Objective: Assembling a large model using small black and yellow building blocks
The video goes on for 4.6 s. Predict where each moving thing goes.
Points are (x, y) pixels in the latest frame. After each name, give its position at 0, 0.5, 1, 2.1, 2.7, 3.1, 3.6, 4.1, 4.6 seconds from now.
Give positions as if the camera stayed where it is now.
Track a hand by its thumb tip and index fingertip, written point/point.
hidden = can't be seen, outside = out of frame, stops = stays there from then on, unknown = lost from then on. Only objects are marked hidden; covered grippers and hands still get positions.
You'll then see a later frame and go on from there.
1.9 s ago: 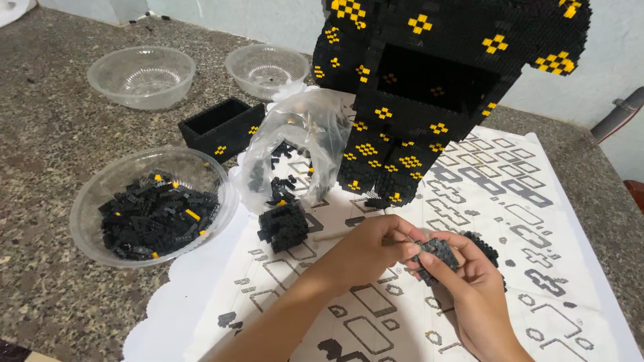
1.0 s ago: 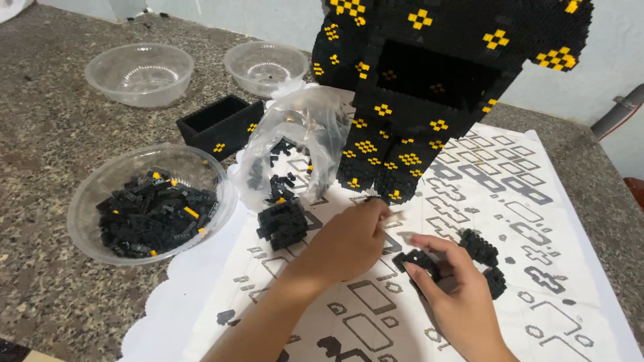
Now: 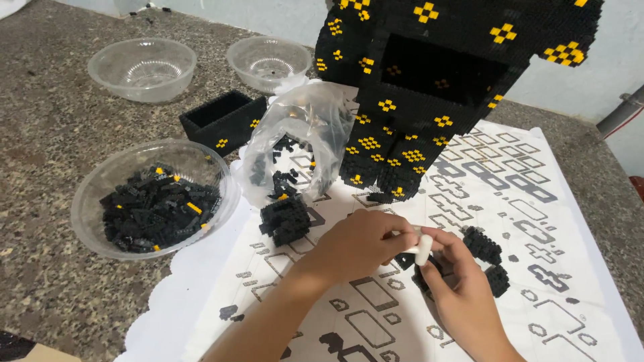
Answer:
small white plastic hammer: (420, 248) (416, 256) (415, 255) (423, 249) (417, 249) (409, 237) (418, 239) (408, 250) (409, 256)
left hand: (411, 238)/(401, 257) (414, 243)/(403, 264) (411, 241)/(392, 261) (412, 239)/(409, 262) (408, 239)/(393, 257) (403, 225)/(402, 243) (428, 239)/(431, 241) (414, 251)/(398, 268) (405, 263)/(382, 277)
right hand: (425, 264)/(421, 233) (427, 262)/(420, 234) (428, 262)/(419, 234) (445, 242)/(424, 232) (441, 242)/(421, 233) (410, 270)/(414, 235) (400, 275)/(410, 241) (398, 274)/(414, 234) (397, 277)/(412, 234)

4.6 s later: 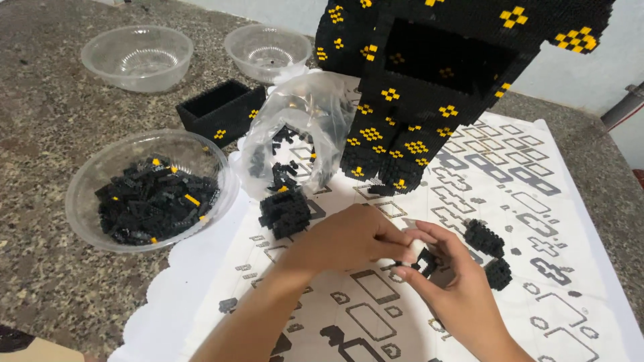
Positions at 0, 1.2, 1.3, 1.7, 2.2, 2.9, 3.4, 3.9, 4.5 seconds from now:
small white plastic hammer: (413, 248) (416, 248) (417, 249) (428, 253) (421, 235) (410, 232) (415, 230) (425, 230) (422, 241)
left hand: (408, 256)/(385, 270) (415, 255)/(400, 270) (415, 253)/(400, 268) (423, 259)/(400, 274) (421, 242)/(413, 251) (405, 233)/(397, 247) (414, 230)/(402, 246) (417, 237)/(408, 243) (411, 246)/(393, 256)

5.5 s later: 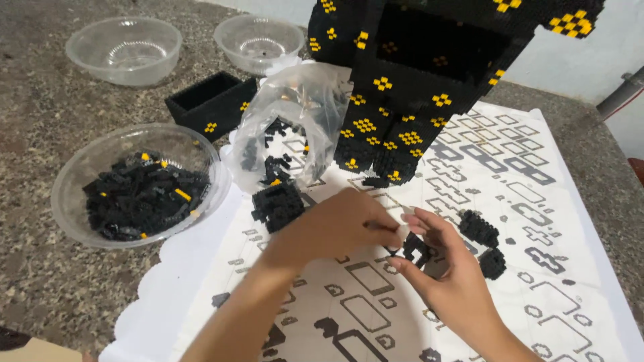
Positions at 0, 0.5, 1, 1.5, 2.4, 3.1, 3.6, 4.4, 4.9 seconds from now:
black hollow block assembly: (414, 249) (406, 248) (427, 236) (395, 170) (223, 164) (338, 199) (422, 192) (397, 186) (386, 161)
small white plastic hammer: (401, 233) (399, 221) (394, 222) stops
left hand: (397, 239)/(388, 250) (408, 223)/(374, 241) (414, 205)/(408, 197) (382, 173)/(385, 161) (211, 180)/(212, 151) (330, 206)/(334, 163) (413, 187)/(429, 168) (387, 183)/(401, 160) (366, 168)/(379, 139)
right hand: (394, 261)/(414, 212) (392, 263)/(414, 211) (417, 255)/(436, 214) (416, 253)/(441, 201) (405, 246)/(412, 215) (428, 232)/(420, 218) (415, 231)/(420, 205) (431, 237)/(427, 221) (431, 237)/(426, 226)

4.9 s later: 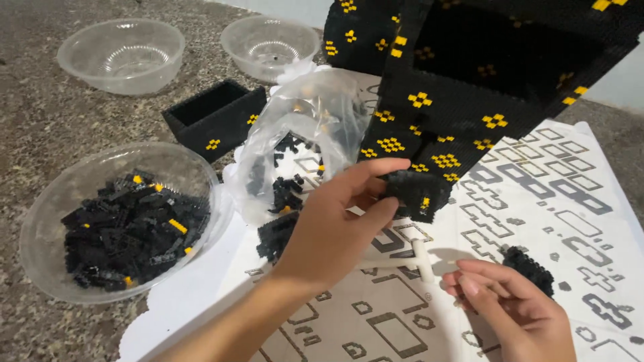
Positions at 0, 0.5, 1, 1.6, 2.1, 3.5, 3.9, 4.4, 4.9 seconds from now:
black hollow block assembly: (417, 194) (413, 194) (424, 205) (426, 218) (420, 208) (462, 288) (477, 246) (475, 251) (476, 260)
black oblong block cluster: (529, 269) (529, 269) (529, 269) (505, 269) (494, 267) (524, 237) stops
left hand: (392, 202)/(409, 167) (391, 203)/(405, 172) (401, 213)/(410, 179) (405, 224)/(414, 193) (398, 217)/(407, 185) (457, 300)/(460, 251) (246, 163)/(258, 148) (189, 219)/(202, 205) (187, 220)/(202, 207)
right hand: (466, 280)/(458, 264) (462, 284)/(455, 270) (549, 262)/(543, 250) (505, 290)/(499, 246) (486, 284)/(489, 246) (474, 300)/(487, 268) (496, 261)/(507, 232) (493, 266)/(500, 241) (494, 273)/(498, 247)

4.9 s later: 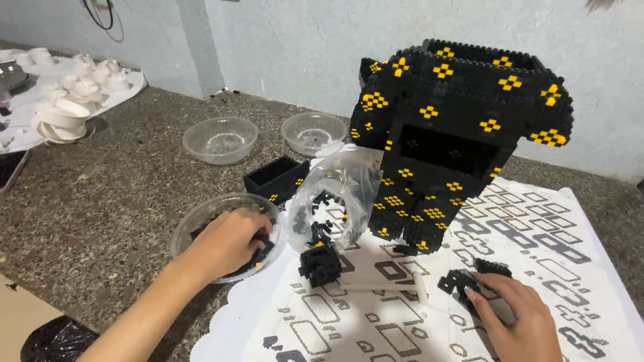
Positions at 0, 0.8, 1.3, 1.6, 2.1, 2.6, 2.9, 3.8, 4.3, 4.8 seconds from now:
black hollow block assembly: (459, 286) hidden hidden hidden hidden hidden hidden (471, 292) stops
tiny black building block: hidden (499, 276) (493, 276) (483, 278) (485, 278) stops
left hand: (257, 242)/(266, 235) (485, 298)/(501, 268) (471, 274)/(482, 264) (464, 280)/(481, 270) (485, 280)/(490, 271) (482, 281)/(487, 271) (480, 272)/(488, 267) stops
right hand: (472, 295)/(475, 277) (505, 285)/(493, 279) (508, 282)/(499, 280) (495, 282)/(491, 276) (491, 299)/(478, 286) (501, 284)/(485, 282) (499, 284)/(482, 284) (496, 287)/(487, 279) stops

